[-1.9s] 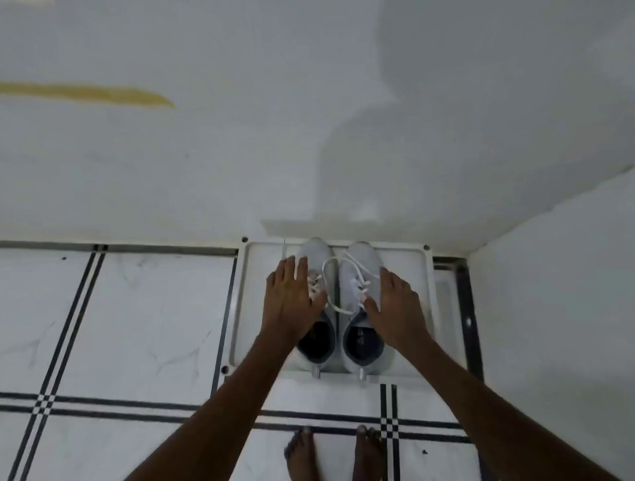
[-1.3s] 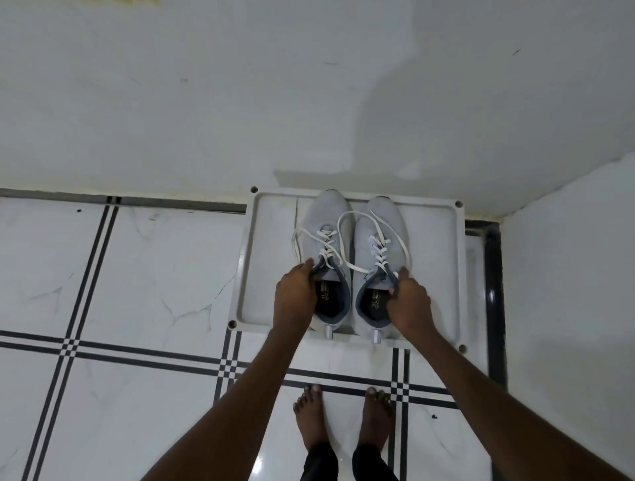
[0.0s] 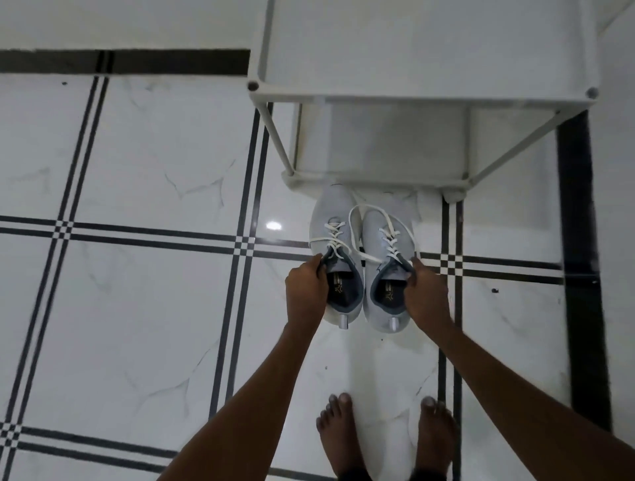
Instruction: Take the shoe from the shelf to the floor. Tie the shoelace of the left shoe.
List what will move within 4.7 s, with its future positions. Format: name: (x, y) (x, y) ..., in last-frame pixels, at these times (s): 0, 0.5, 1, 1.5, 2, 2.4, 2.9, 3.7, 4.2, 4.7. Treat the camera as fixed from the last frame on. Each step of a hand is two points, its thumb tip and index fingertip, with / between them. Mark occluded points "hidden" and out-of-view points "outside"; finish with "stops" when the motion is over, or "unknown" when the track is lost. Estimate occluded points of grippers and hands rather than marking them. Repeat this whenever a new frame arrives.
grey sneaker with white laces: (337, 256) (330, 257) (309, 256) (309, 256) (310, 260) (311, 257) (308, 263) stops
grey sneaker with white laces: (388, 262) (380, 256) (375, 259) stops
left hand: (320, 262)/(325, 257) (317, 266)/(319, 261) (303, 266)/(299, 262) (271, 267)/(276, 274) (301, 262)/(299, 263) (304, 261)/(302, 259) (287, 257)/(281, 257) (311, 243)/(315, 244) (291, 237)/(293, 231) (289, 240)/(289, 245)
right hand: (414, 277)/(410, 263) (391, 275)/(400, 258) (312, 248)/(316, 253) (337, 231)/(331, 234) (335, 217)/(330, 205) (323, 257)/(320, 253) (332, 251)/(330, 252) (297, 215)/(292, 218) (299, 238)/(291, 244) (335, 221)/(336, 227)

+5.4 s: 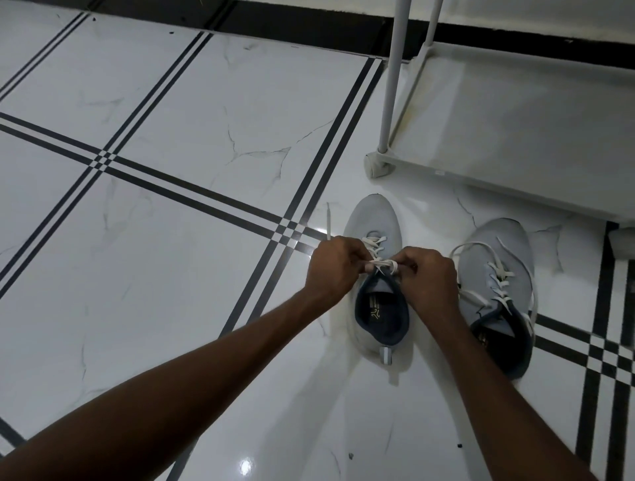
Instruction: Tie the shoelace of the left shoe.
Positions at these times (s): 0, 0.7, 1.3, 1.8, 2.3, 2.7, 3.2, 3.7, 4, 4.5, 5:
left hand: (371, 265)/(368, 262) (332, 279)/(331, 282) (372, 235)/(375, 243) (370, 252)/(371, 250) (377, 243)/(381, 250) (379, 258)/(374, 254) (366, 252)/(358, 252) (349, 241)/(354, 252) (339, 233)/(339, 244) (352, 252)/(346, 266) (341, 267)/(334, 278)
right hand: (397, 269)/(390, 266) (418, 285)/(416, 287) (384, 249)/(380, 250) (386, 250)/(376, 239) (382, 255)/(383, 243) (387, 255)/(386, 251) (405, 257)/(399, 262) (418, 248)/(409, 260) (419, 244)/(419, 249) (399, 248)/(407, 252) (403, 258)/(412, 255)

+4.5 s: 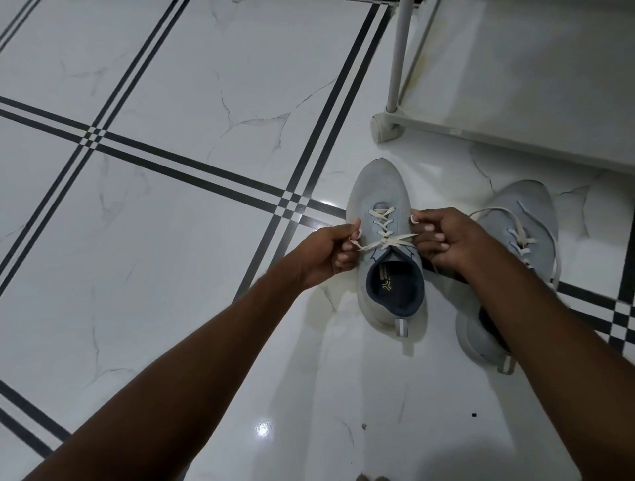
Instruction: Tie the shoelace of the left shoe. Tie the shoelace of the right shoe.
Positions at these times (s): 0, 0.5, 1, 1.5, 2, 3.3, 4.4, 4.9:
grey sneaker with white laces: (387, 244) (388, 245) (386, 244) (462, 242) stops
grey sneaker with white laces: (520, 258) (520, 258) (520, 258) (563, 277) (567, 279) (562, 283) (632, 281) (595, 278)
left hand: (361, 223)/(354, 239) (349, 240)/(341, 252) (326, 208)/(328, 216) (499, 246)/(501, 243) (495, 263)/(501, 263) (508, 238)/(493, 236) (616, 224)/(584, 248) (552, 211)/(556, 211)
right hand: (410, 217)/(419, 220) (415, 227)/(425, 224) (419, 220)/(418, 225) (545, 276)/(545, 273) (566, 288)/(559, 294) (580, 251)/(562, 243) (591, 189)/(574, 194) (560, 228)/(533, 225)

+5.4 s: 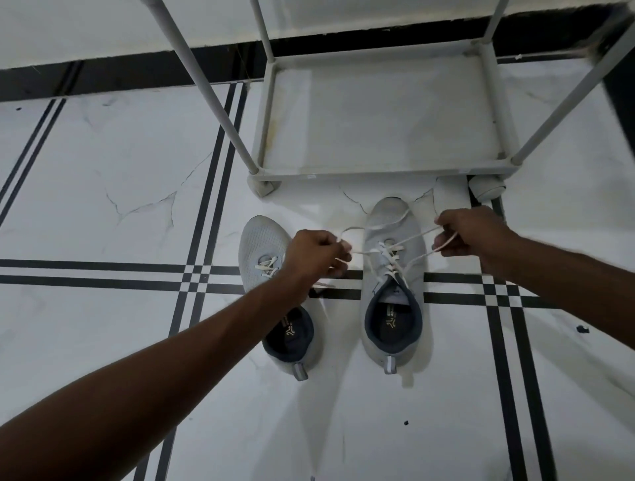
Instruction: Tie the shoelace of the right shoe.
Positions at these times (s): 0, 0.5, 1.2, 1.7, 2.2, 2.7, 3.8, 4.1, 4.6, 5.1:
left hand: (346, 245)/(344, 253) (370, 270)/(374, 269) (329, 290)/(337, 293) (363, 292)/(366, 280) (354, 291)/(364, 293) (347, 300)/(354, 304) (388, 260)/(398, 252) (385, 273)/(395, 271) (392, 255)/(398, 262) (395, 264)/(393, 262)
right hand: (436, 220)/(432, 230) (409, 273)/(392, 266) (462, 292)/(450, 289) (430, 279)/(430, 275) (415, 286)/(407, 284) (433, 292)/(433, 298) (403, 261)/(390, 251) (397, 267)/(385, 253) (398, 266)/(401, 262) (408, 272)/(398, 272)

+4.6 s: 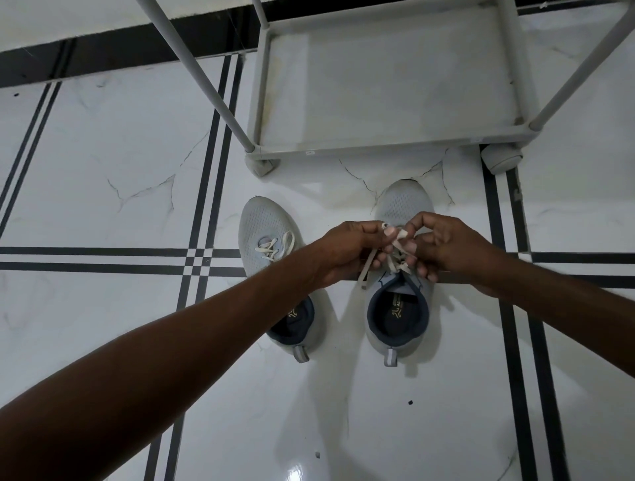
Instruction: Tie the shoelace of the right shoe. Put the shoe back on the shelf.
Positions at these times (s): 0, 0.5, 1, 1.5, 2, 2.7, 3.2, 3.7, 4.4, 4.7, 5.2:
grey sneaker with white laces: (271, 262) (271, 262) (271, 262) (271, 262) (271, 262) (271, 262) (271, 262) (278, 279) (47, 174) hidden hidden
grey sneaker with white laces: (400, 271) (401, 272) (398, 273) (397, 273) (397, 274) (395, 271) (392, 274) (359, 266) (334, 220) hidden hidden
left hand: (395, 235)/(402, 242) (398, 243)/(396, 242) (363, 251)/(355, 256) (372, 242)/(377, 251) (378, 250)/(388, 267) (373, 266)/(369, 282) (310, 255)/(306, 227) (287, 311)/(268, 269) (222, 302)/(210, 236) unknown
right hand: (401, 245)/(405, 242) (412, 252)/(402, 252) (442, 239)/(442, 239) (405, 241)/(411, 250) (412, 229)/(411, 234) (402, 232)/(403, 243) (399, 260)/(431, 221) (356, 281)/(378, 259) (363, 257)/(366, 219) unknown

